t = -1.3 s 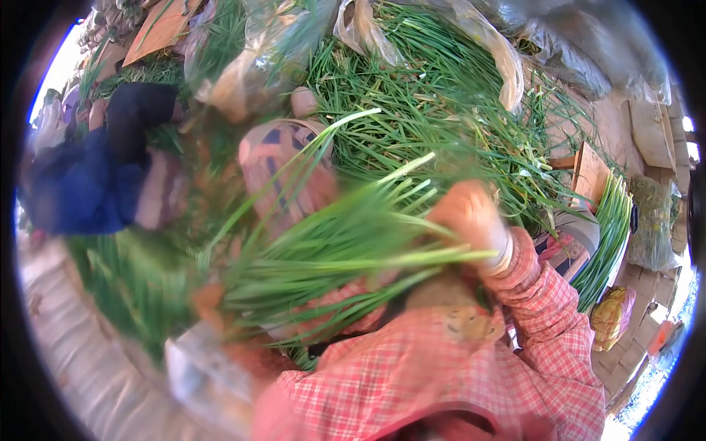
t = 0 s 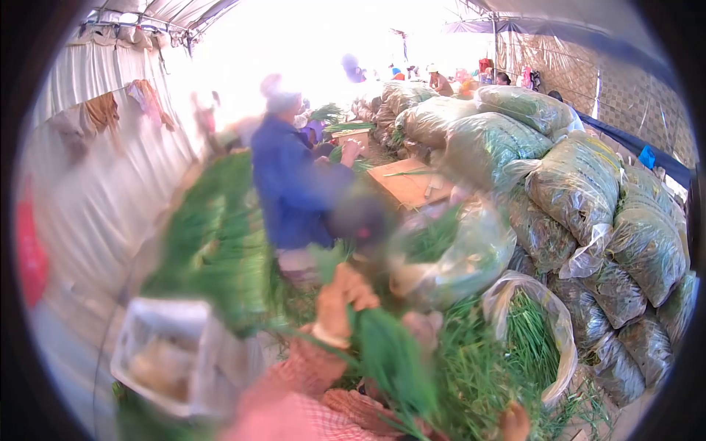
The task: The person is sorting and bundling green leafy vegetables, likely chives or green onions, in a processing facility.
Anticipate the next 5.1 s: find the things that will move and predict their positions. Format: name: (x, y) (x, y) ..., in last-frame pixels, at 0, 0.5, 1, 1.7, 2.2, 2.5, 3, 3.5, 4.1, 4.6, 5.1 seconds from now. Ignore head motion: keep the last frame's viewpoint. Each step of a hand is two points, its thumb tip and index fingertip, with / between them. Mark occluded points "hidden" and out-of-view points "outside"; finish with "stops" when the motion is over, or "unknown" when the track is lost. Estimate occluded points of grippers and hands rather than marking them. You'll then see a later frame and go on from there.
bunch of green chives: (386, 353) (569, 375) (526, 398) (500, 408) (484, 410) (493, 411) (491, 399) (492, 405) stops
left hand: (341, 266)/(346, 292) (598, 372)/(595, 363) unknown
right hand: (512, 413)/(508, 407) (525, 390)/(472, 373) unknown

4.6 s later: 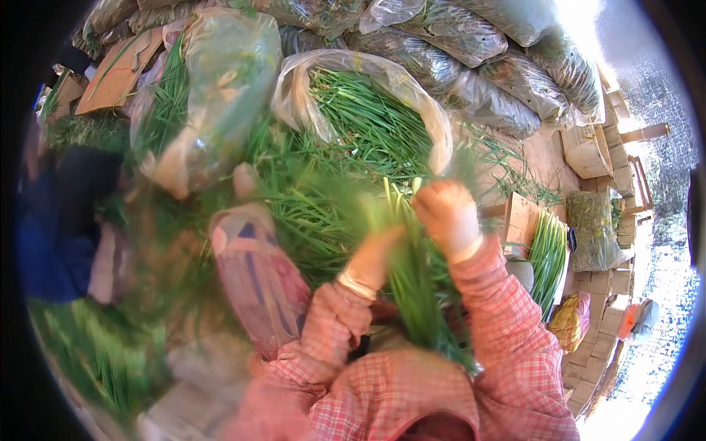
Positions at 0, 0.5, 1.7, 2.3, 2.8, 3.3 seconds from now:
bunch of green chives: (417, 273) (411, 271) (411, 282) (394, 136) (511, 152) (560, 164)
left hand: (396, 229)/(409, 228) (408, 236)/(413, 226) (385, 234)/(397, 226) (312, 42)/(320, 45) (512, 248)/(520, 234) (472, 242)/(471, 239)
right hand: (419, 199)/(424, 197) (493, 198)/(492, 176) (358, 233)/(348, 228) (513, 174)/(495, 155) (478, 188)/(439, 187) (507, 196)/(486, 193)

